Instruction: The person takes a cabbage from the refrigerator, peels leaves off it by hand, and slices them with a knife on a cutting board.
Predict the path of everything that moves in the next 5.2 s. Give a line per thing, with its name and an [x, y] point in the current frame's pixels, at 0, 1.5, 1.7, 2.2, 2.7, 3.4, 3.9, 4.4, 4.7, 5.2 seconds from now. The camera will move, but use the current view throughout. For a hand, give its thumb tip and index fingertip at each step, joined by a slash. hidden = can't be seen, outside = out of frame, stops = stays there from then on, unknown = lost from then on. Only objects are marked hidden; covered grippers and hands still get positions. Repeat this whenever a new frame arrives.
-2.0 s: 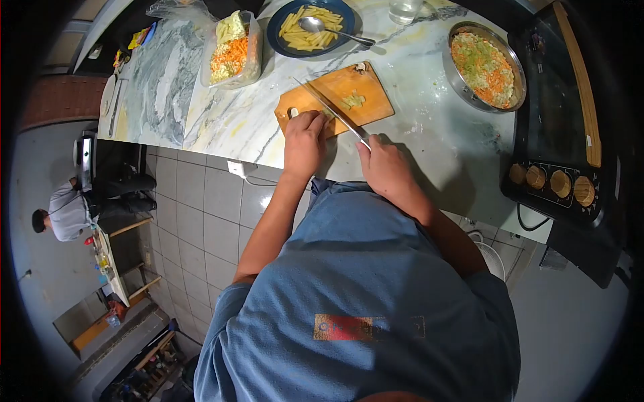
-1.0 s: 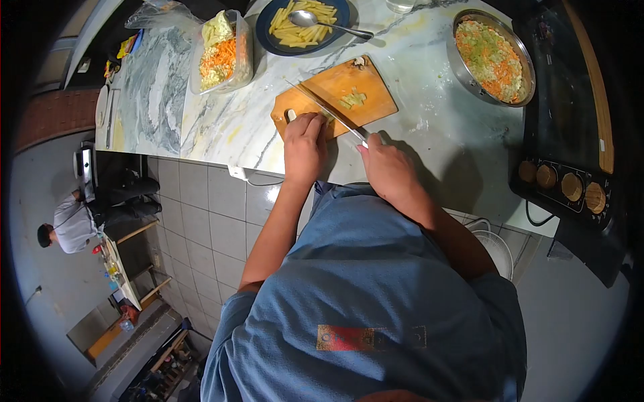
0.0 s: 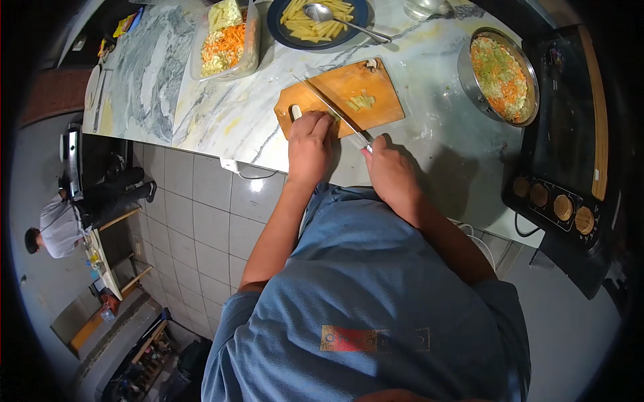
kitchen knife with white handle: [339, 114] [354, 115] [352, 113] [343, 120] [340, 117] [338, 117] [333, 114] [337, 112] [351, 114] [348, 117]

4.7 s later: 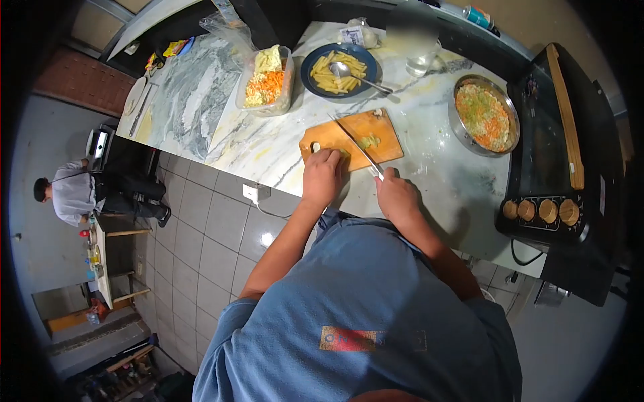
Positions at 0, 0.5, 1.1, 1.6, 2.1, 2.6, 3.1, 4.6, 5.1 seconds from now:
left hand: [341, 161]/[340, 157] [338, 163]/[343, 144] [338, 161]/[340, 154] stops

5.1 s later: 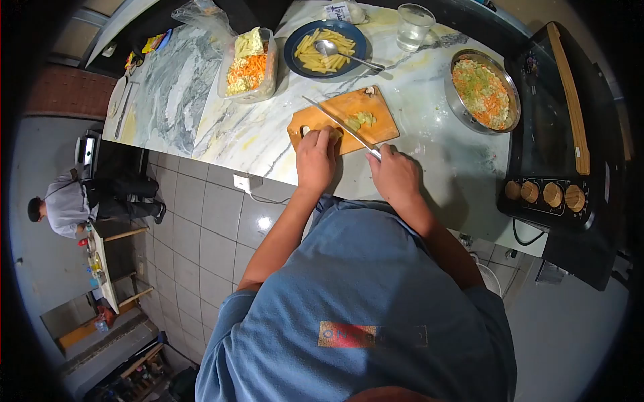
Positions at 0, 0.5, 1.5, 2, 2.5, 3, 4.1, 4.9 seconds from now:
right hand: [369, 154]/[384, 157] [366, 159]/[377, 164] [361, 163]/[373, 167] [360, 164]/[373, 166] [359, 163]/[372, 165] [359, 160]/[372, 161] [369, 155]/[383, 159] [359, 161]/[370, 166]

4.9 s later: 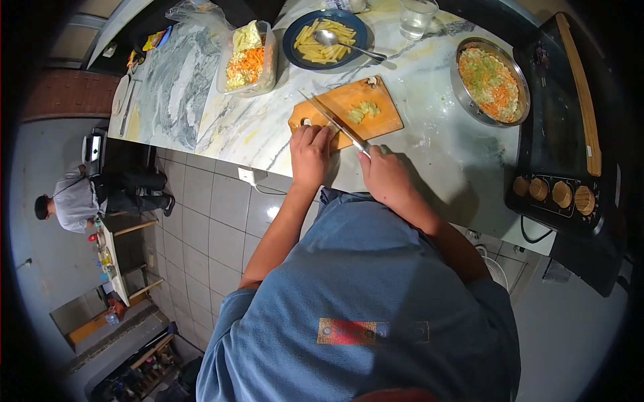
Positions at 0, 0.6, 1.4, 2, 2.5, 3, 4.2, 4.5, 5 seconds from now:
kitchen knife with white handle: [340, 127] [339, 127] [339, 126] [336, 124] [343, 127] [354, 123] [339, 132] stops
right hand: [360, 154]/[373, 159] [359, 156]/[373, 161] [358, 154]/[372, 159] [357, 154]/[371, 157] [364, 155]/[380, 158] [372, 153]/[387, 156] [360, 159]/[373, 164] stops

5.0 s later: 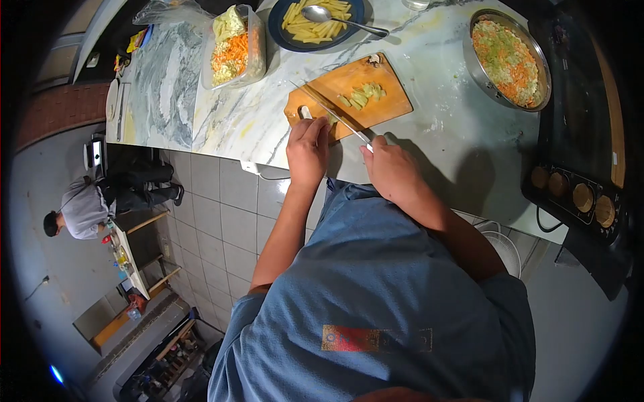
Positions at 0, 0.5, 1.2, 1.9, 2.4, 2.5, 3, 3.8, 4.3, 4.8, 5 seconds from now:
kitchen knife with white handle: [338, 118] [336, 116] [333, 114] [351, 111] [343, 116] [342, 117] [340, 117] [336, 115] [333, 111] stops
right hand: [364, 148]/[379, 152] [361, 147]/[377, 150] [361, 144]/[377, 144] [376, 139]/[392, 137] [367, 145]/[379, 150] [367, 145]/[379, 150] [366, 148]/[379, 153] [359, 148]/[373, 151] [357, 145]/[372, 148] stops

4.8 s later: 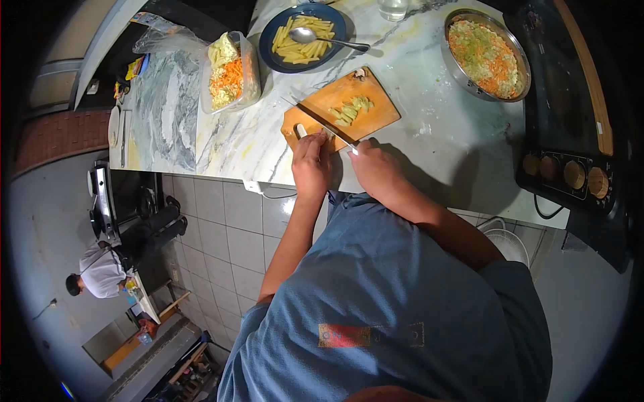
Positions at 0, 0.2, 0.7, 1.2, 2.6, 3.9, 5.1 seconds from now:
kitchen knife with white handle: [325, 124] [324, 125] [333, 126] [340, 118] [333, 131] [337, 124] [331, 126]
right hand: [348, 155]/[362, 155] [351, 154]/[365, 154] [360, 153]/[375, 150] [367, 144]/[383, 139] [357, 153]/[369, 153] [360, 151]/[370, 153] [356, 155]/[369, 158]

